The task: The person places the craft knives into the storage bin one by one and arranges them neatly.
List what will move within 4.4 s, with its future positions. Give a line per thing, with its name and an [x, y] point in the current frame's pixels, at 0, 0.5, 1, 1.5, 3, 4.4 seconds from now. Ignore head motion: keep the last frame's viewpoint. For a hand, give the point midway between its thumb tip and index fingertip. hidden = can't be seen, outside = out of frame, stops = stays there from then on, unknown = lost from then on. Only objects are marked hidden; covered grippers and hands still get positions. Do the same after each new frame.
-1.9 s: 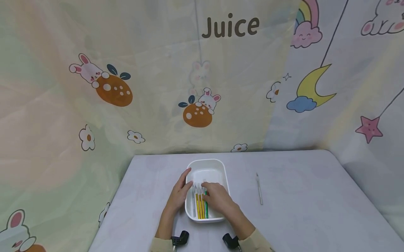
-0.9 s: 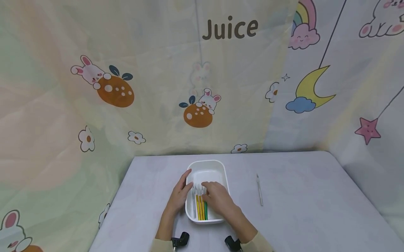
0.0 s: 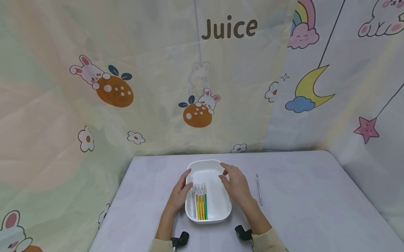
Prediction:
right hand: [222, 172] [232, 168] [241, 166] [249, 167] [257, 176] [257, 180]

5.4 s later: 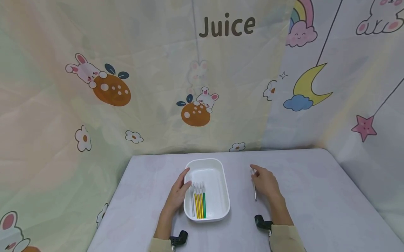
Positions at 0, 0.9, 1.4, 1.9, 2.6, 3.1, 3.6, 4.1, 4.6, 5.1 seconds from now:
silver craft knife: [254, 185] [242, 183] [232, 185] [228, 184] [221, 184] [214, 187] [209, 192] [205, 196] [205, 199] [205, 201]
right hand: [253, 172] [241, 167] [230, 168] [226, 167] [219, 169] [210, 174] [205, 178] [201, 181] [200, 184] [200, 188]

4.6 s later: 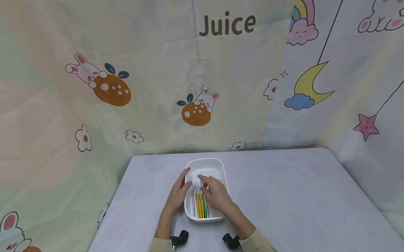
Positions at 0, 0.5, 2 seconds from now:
right hand: [200, 183] [200, 187] [204, 192]

